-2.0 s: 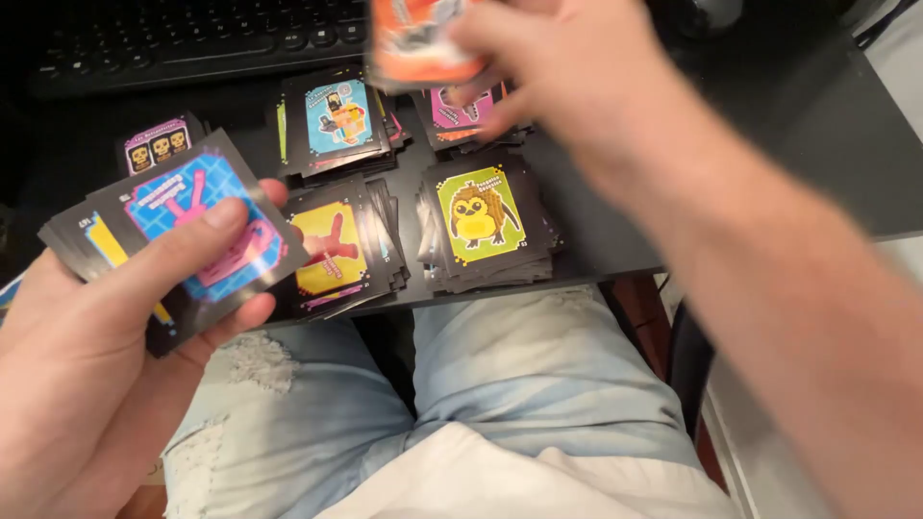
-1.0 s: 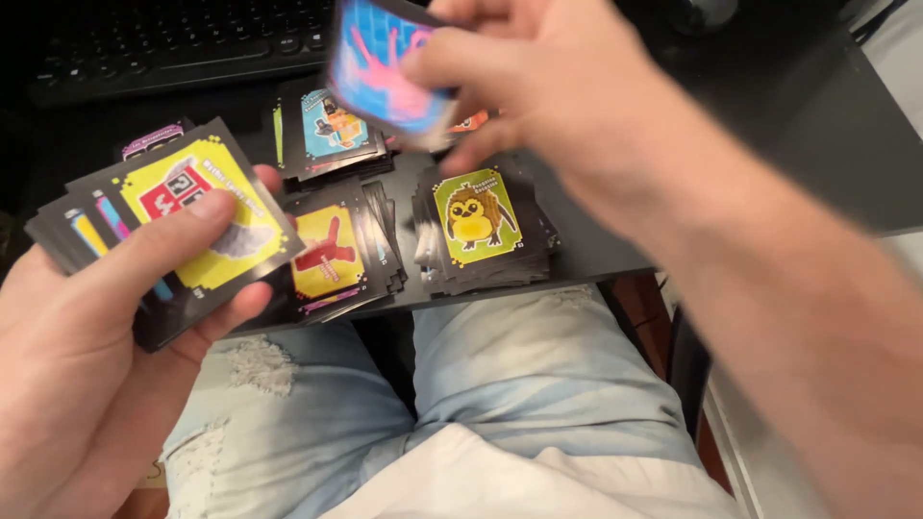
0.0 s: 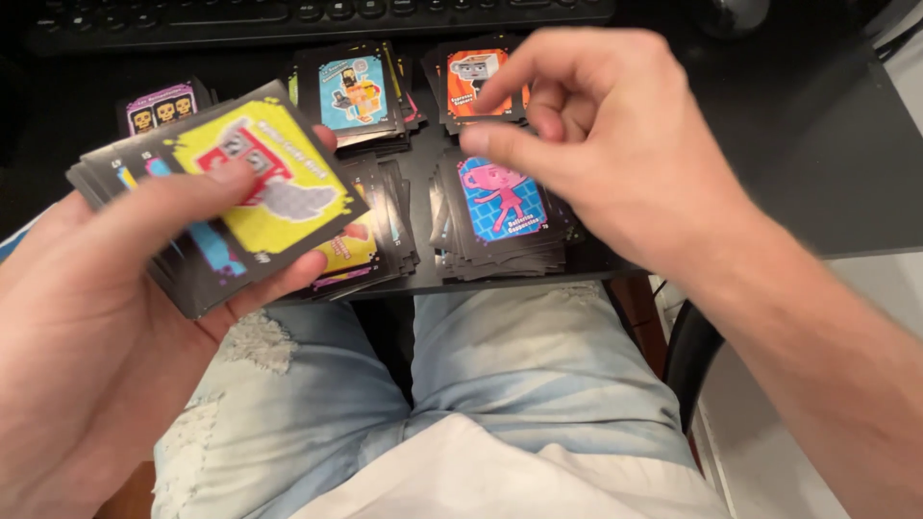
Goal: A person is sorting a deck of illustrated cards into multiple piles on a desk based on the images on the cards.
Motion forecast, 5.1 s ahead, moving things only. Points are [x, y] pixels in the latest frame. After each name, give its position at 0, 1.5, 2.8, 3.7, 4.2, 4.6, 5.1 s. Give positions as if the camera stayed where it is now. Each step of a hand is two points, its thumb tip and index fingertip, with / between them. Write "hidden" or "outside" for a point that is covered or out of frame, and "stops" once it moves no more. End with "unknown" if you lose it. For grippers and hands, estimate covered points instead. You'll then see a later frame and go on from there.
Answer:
deck of illustrated cards: [209, 202] [206, 257] [219, 51] [217, 91] [223, 139] [255, 166] [250, 146]
yellow card with winged red block: [267, 176] [332, 200] [339, 107] [365, 116] [365, 116] [365, 116] [347, 119]
blue card with pink owl: hidden [228, 251] [239, 71] [293, 75] [496, 21] [492, 186] [499, 189]
yellow card with blue creature: hidden hidden hidden [200, 78] [269, 131] [323, 147] [360, 82]
pink card with orange dinosaur: hidden hidden hidden hidden hidden [240, 169] [260, 141]
left hand: [245, 165]/[280, 143] [332, 240]/[313, 181] [285, 98]/[257, 77] [292, 53]/[285, 48] [300, 114]/[312, 86] [309, 137]/[326, 139] [353, 89]/[354, 99]
right hand: [464, 138]/[476, 124] [353, 168]/[398, 167] [518, 55]/[514, 65] [440, 74]/[433, 68] [517, 40]/[504, 1] [477, 167]/[504, 136] [358, 164]/[412, 161]

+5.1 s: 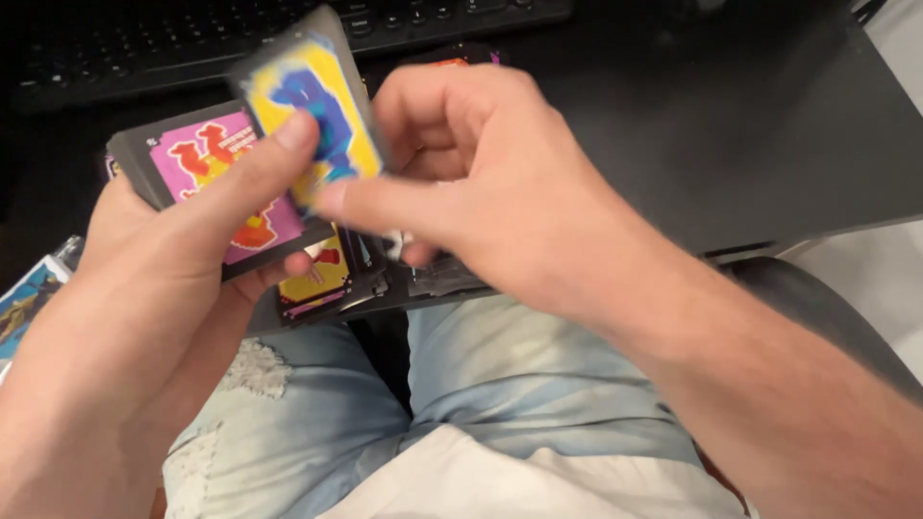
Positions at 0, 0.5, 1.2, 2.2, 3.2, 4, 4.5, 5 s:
deck of illustrated cards: [213, 190] [241, 90] [202, 149] [197, 194] [152, 221] [158, 242] [133, 231] [151, 238]
yellow card with winged red block: [316, 149] [313, 149] [315, 125] hidden hidden hidden hidden hidden
yellow card with blue creature: [310, 118] [460, 83] [453, 101] stops
pink card with orange dinosaur: [224, 185] [220, 164] [216, 137] [268, 79] hidden [486, 205] stops
yellow card with red dragon: hidden hidden hidden [215, 175] [272, 147] [299, 121] stops
light blue card with orange animal: hidden hidden hidden hidden [190, 212] [185, 208] [302, 238] [316, 263]
green card with pink taco animal: hidden hidden hidden hidden hidden [122, 277] [147, 211] [310, 135]
left hand: [307, 124]/[315, 132] [301, 124]/[273, 95] [231, 108]/[279, 80] [217, 135]/[260, 146] [219, 155]/[237, 128] [174, 245]/[170, 168] [160, 203]/[181, 153] unknown
right hand: [314, 199]/[367, 189] [463, 54]/[501, 79] [386, 67]/[401, 65] [313, 124]/[350, 84] [310, 181]/[359, 170] [224, 124]/[303, 116] [297, 199]/[299, 176] [255, 101]/[389, 132]

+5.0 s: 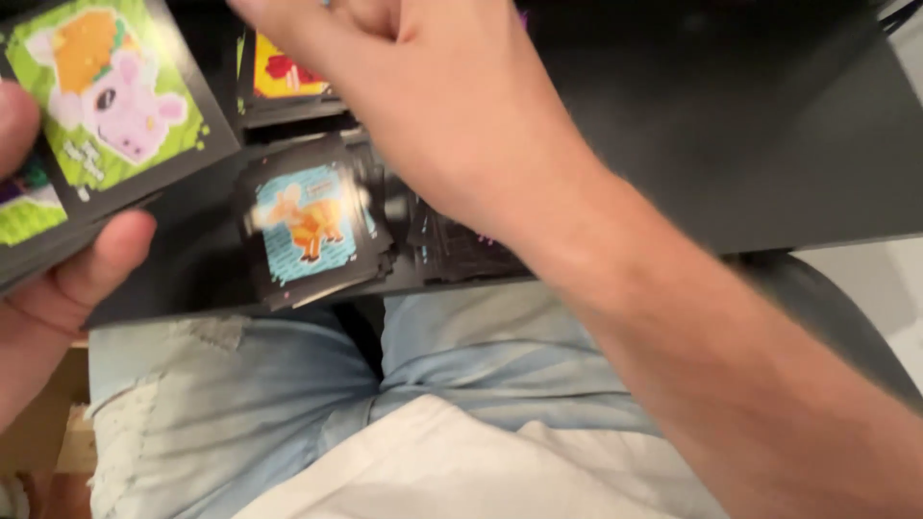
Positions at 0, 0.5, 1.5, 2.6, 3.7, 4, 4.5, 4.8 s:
deck of illustrated cards: [89, 178] [111, 188] [84, 178] [114, 208] [95, 210] [110, 215] [105, 227] [103, 228]
green card with pink taco animal: [294, 76] [444, 27] hidden [435, 25] stops
green card with winged blue block: hidden [127, 167] [181, 122] [199, 106] [259, 25] stops
purple card with yellow-outlined figure: hidden hidden [65, 182] [117, 194] [135, 173] outside [301, 219] [274, 218]
pink card with camel bus: hidden hidden hidden hidden hidden [133, 191] [134, 214] [144, 205]
right hand: [234, 16]/[399, 75] [526, 37]/[536, 25] [228, 73]/[298, 111] [253, 122]/[305, 121] [182, 48]/[254, 52] [254, 70]/[315, 52] [299, 187]/[293, 143] [116, 103]/[222, 175]

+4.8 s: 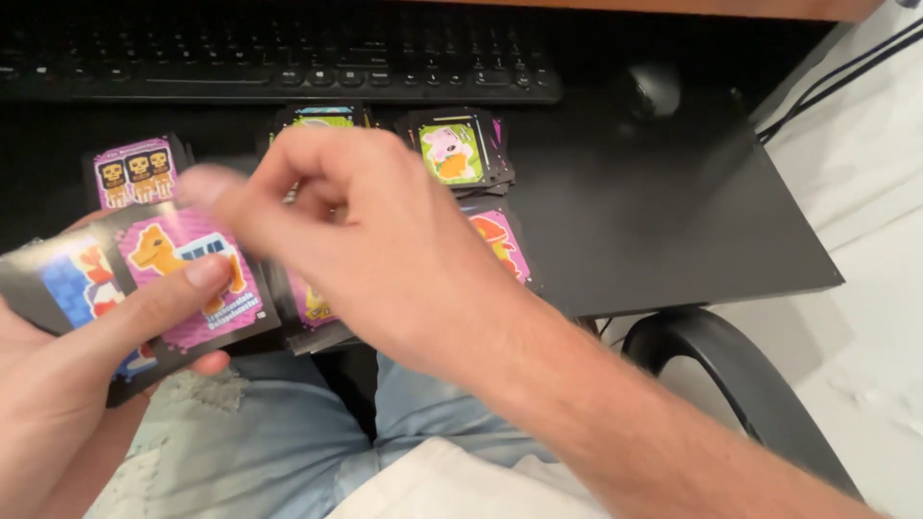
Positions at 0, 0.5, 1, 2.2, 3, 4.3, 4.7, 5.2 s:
deck of illustrated cards: [141, 296] [145, 291] [152, 297] [167, 311] [169, 307] [118, 293] [145, 295] [162, 297]
pink card with camel bus: [192, 277] [314, 179] [312, 145] [302, 143] [302, 143] [302, 143] hidden hidden
blue card with red and white figure: [94, 296] [185, 273] [235, 257] hidden hidden hidden hidden hidden
light blue card with red and yellow figure: hidden [97, 283] [136, 298] [283, 224] [455, 160] [455, 160] hidden hidden
blue card with black and white animal: hidden hidden hidden [192, 302] [265, 249] [305, 171] [305, 171] hidden
light blue card with red block creature: hidden hidden hidden hidden [183, 293] [332, 276] stops
yellow card with red dragon: hidden hidden hidden hidden hidden [174, 257] [319, 130] [315, 162]
pink card with striped orange creature: hidden hidden hidden hidden hidden [78, 303] [164, 288] [192, 284]
left hand: [221, 265]/[208, 230] [201, 257]/[195, 220] [187, 253]/[204, 208] [233, 258]/[252, 210] [238, 278]/[252, 231] [175, 248]/[163, 223] [191, 259]/[199, 216] [189, 251]/[209, 210]
right hand: [212, 205]/[274, 255] [327, 166]/[363, 194] [323, 136]/[364, 130] [290, 235]/[314, 241] [252, 256]/[296, 247] [291, 227]/[316, 228] [346, 170]/[370, 156] [311, 138]/[327, 115]

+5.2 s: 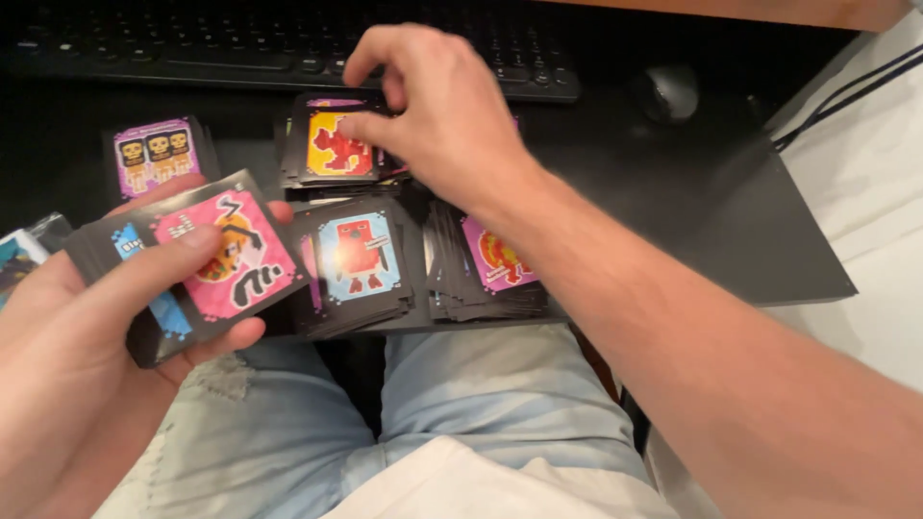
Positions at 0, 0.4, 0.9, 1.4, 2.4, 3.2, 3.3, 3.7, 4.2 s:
deck of illustrated cards: [185, 271] [207, 272] [200, 262] [220, 280] [193, 272] [161, 247] [161, 250] [152, 250] [133, 257]
pink card with striped orange creature: [224, 255] [349, 144] [486, 143] [486, 143] hidden hidden hidden hidden hidden
blue card with booted animal: [147, 281] [228, 261] [258, 235] [433, 102] hidden [473, 134] [473, 134] hidden hidden
purple card with pale yellow figure: hidden hidden [179, 270] [244, 270] [334, 128] [347, 136] [347, 136] [347, 136] hidden
orange card with avocado owl: hidden hidden hidden hidden [233, 254] [364, 244] [373, 252] stops
red card with blue shark figure: hidden hidden hidden hidden hidden [209, 224] [210, 225] [345, 98] [337, 136]
purple card with winged top-hat block: hidden hidden hidden hidden hidden [128, 264] [131, 267] [179, 236] [181, 232]
left hand: [214, 226]/[233, 187] [234, 224]/[235, 183] [237, 241]/[241, 196] [261, 255]/[257, 213] [258, 245]/[273, 216] [205, 235]/[221, 187] [199, 229]/[214, 186] [194, 217]/[226, 178] [196, 218]/[185, 184]
right hand: [337, 120]/[354, 97] [365, 176]/[392, 172] [453, 79]/[469, 83] [264, 212]/[308, 215] [343, 109]/[345, 73] [342, 214]/[354, 190] [348, 219]/[368, 209] [349, 136]/[389, 139] [342, 123]/[351, 67]

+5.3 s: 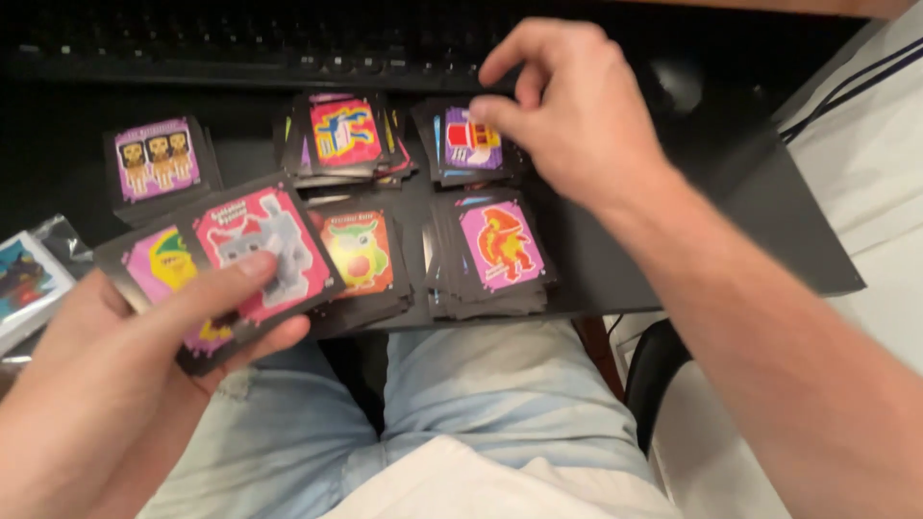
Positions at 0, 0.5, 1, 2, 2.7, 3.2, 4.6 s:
deck of illustrated cards: [213, 274] [216, 279] [212, 285] [204, 292] [193, 276] [159, 278] [170, 280]
purple card with winged top-hat block: [473, 138] [480, 134] [489, 128] hidden hidden hidden hidden
pink card with grey cat: [263, 252] [279, 247] [306, 221] [465, 147] stops
pink card with green-headed duck: [167, 274] [177, 269] [224, 277] [266, 260] [380, 135] [335, 135] [332, 138]
orange card with blue creature: hidden hidden hidden [193, 296] [231, 259] [225, 260] [340, 272]
yellow card with strawberry elephant: hidden hidden hidden hidden [150, 271] [126, 270] [205, 266]
left hand: [242, 218]/[236, 191] [237, 230]/[243, 208] [245, 226]/[260, 206] [229, 231]/[253, 215] [233, 237]/[243, 214] [227, 248]/[226, 222] [221, 241]/[239, 214]
right hand: [494, 105]/[514, 95] [411, 128]/[435, 107] [370, 158]/[386, 131] [442, 100]/[452, 68] [402, 106]/[419, 68] [338, 122]/[353, 120] [440, 116]/[459, 99]

